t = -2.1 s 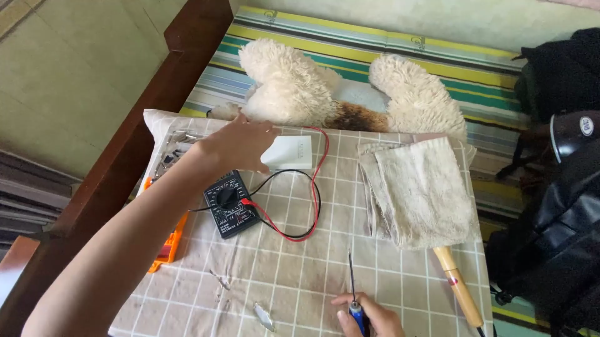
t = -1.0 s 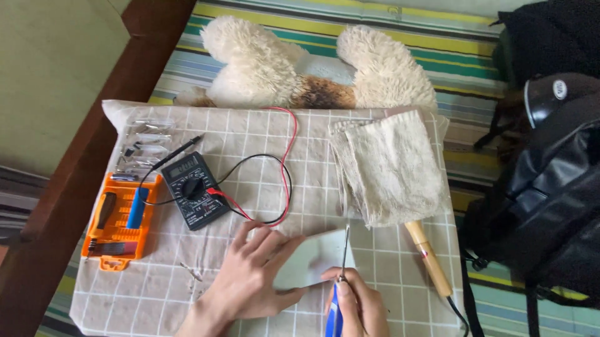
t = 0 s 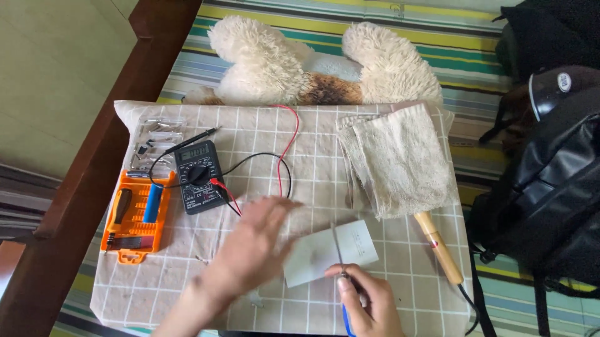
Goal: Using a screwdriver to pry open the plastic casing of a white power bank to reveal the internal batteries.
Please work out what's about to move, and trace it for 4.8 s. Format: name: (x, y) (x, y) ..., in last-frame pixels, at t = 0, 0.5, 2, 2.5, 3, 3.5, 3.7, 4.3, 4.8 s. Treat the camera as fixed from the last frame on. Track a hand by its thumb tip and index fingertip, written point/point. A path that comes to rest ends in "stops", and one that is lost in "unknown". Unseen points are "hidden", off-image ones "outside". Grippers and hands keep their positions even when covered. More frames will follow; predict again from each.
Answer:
white power bank: (330, 253) (325, 238) (292, 196) (292, 193) (288, 189) stops
blue-handled screwdriver: (344, 279) (401, 332) (342, 235) (344, 234) (315, 227) (302, 231) (298, 267) (300, 184) (300, 193)
left hand: (298, 238)/(300, 206) (322, 264)/(334, 216) (300, 215)/(288, 177) (299, 211)/(285, 175) (292, 197)/(307, 192) (291, 185)/(294, 196) (248, 152)/(252, 168) (265, 170)/(271, 167) (284, 187)/(279, 190)
right hand: (341, 281)/(324, 282) (391, 333)/(389, 315) (350, 254)/(337, 226) (348, 248)/(338, 219) (315, 239)/(306, 243) (304, 221)/(280, 237) (296, 247)/(282, 272) (303, 197)/(299, 180) (300, 207)/(296, 190)

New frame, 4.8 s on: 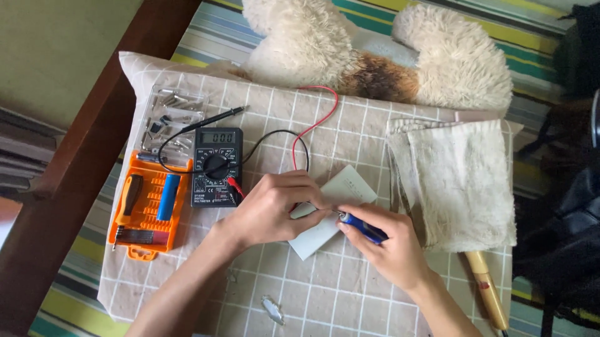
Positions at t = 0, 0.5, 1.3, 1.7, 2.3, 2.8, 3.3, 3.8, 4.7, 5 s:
blue-handled screwdriver: (345, 217) (346, 232) (356, 226) (357, 215) (357, 236) (358, 233) (359, 220) (354, 221) (337, 227) (338, 216)
left hand: (330, 211)/(323, 212) (318, 216)/(332, 212) (312, 202)/(291, 209) (313, 184)/(296, 203) (317, 197)/(315, 220) (323, 182)/(331, 196) (306, 163)/(326, 165) (308, 166)/(318, 176) (308, 166)/(321, 186) (313, 166)/(326, 187)
right hand: (341, 231)/(338, 208) (341, 237)/(350, 235) (353, 233)/(351, 218) (349, 227)/(346, 213) (356, 241)/(338, 250) (364, 230)/(334, 239) (366, 226)/(338, 218) (360, 224)/(332, 211) (339, 226)/(319, 210) (336, 225)/(326, 233)

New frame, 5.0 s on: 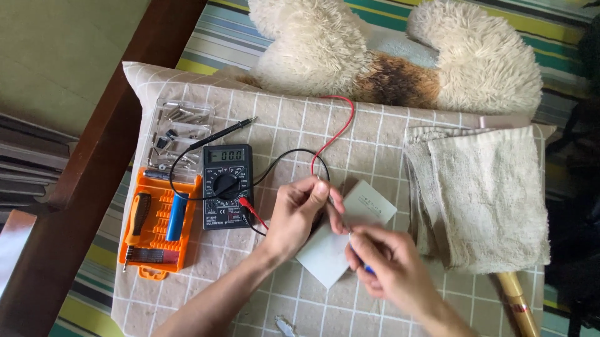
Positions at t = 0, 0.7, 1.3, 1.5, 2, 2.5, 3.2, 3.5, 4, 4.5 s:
blue-handled screwdriver: (354, 238) (367, 237) (372, 237) (377, 239) (380, 248) (383, 250) (403, 267) (403, 268) (381, 244) (383, 259)
left hand: (327, 185)/(341, 207) (324, 176)/(323, 188) (341, 189)/(335, 187) (345, 193)/(331, 195) (351, 209)/(348, 200) (325, 201)/(320, 207) (340, 235)/(324, 243) (341, 235)/(329, 247) (325, 194)/(320, 227) (343, 205)/(344, 227)
right hand: (353, 245)/(341, 252) (362, 254)/(355, 220) (366, 250)/(358, 228) (368, 252)/(368, 233) (375, 245)/(379, 254) (388, 267)/(369, 241) (414, 262)/(382, 279) (413, 263)/(381, 279) (386, 257)/(368, 233) (387, 264)/(368, 274)

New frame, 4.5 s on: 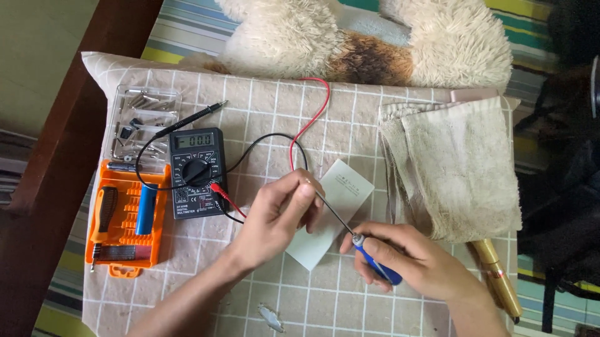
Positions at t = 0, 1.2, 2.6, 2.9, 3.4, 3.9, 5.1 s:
blue-handled screwdriver: (357, 240) (420, 101) (396, 142) (391, 145) (368, 156) (393, 147) (426, 108)
left hand: (313, 187)/(316, 211) (328, 200)/(331, 178) (308, 189)/(322, 187) (311, 193)/(327, 190) (316, 198)/(327, 203) (333, 207)/(342, 179) (325, 195)/(339, 188)
right hand: (361, 245)/(344, 256) (442, 60)/(408, 89) (428, 100)/(401, 119) (441, 96)/(415, 113) (418, 118)/(377, 125) (460, 103)/(405, 144) (472, 67)/(443, 92)

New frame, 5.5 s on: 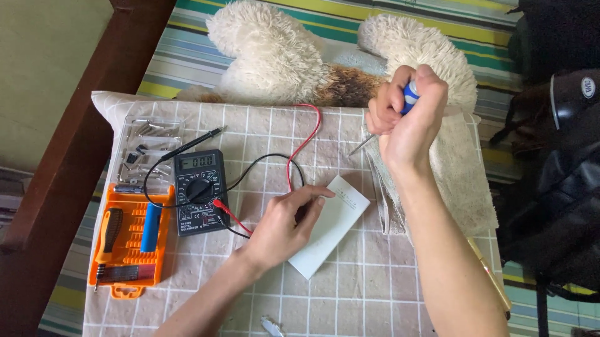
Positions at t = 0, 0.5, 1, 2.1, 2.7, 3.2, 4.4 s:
blue-handled screwdriver: (392, 117) (390, 117) (391, 113) (393, 115) (400, 109) (377, 111) (424, 115)
left hand: (321, 201)/(325, 209) (322, 201)/(326, 209) (323, 204)/(332, 203) (323, 200)/(333, 196) (323, 203)/(334, 197) (324, 201)/(332, 199) (328, 196)/(333, 180)
right hand: (419, 68)/(400, 106) (420, 65)/(401, 103) (420, 64)/(395, 106) (425, 68)/(401, 108) (438, 58)/(410, 98) (402, 59)/(378, 103) (494, 59)/(453, 101)

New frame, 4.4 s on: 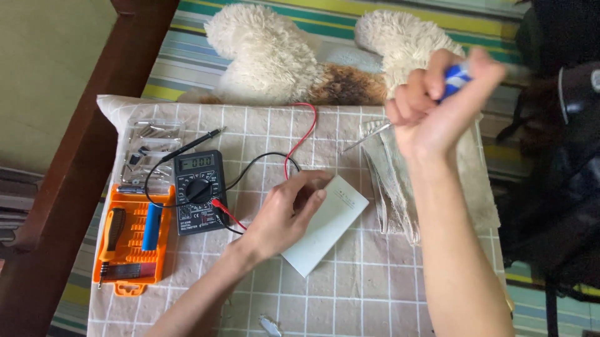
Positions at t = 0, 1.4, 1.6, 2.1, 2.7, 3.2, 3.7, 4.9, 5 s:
blue-handled screwdriver: (412, 110) (376, 142) (365, 145) (358, 143) (335, 135) (340, 179) (387, 124) hidden hidden
left hand: (323, 194)/(328, 178) (327, 181)/(333, 197) (326, 179)/(330, 198) (325, 175)/(322, 200) (315, 170)/(321, 192) (320, 223)/(306, 258) (267, 156)/(321, 145) (162, 122)/(178, 126) (162, 121)/(172, 126)
right hand: (479, 53)/(441, 96) (441, 59)/(422, 99) (426, 63)/(407, 106) (409, 73)/(393, 116) (346, 88)/(325, 106) (336, 126)/(339, 165) (398, 90)/(389, 118) (224, 211)/(257, 188) (242, 208)/(254, 186)

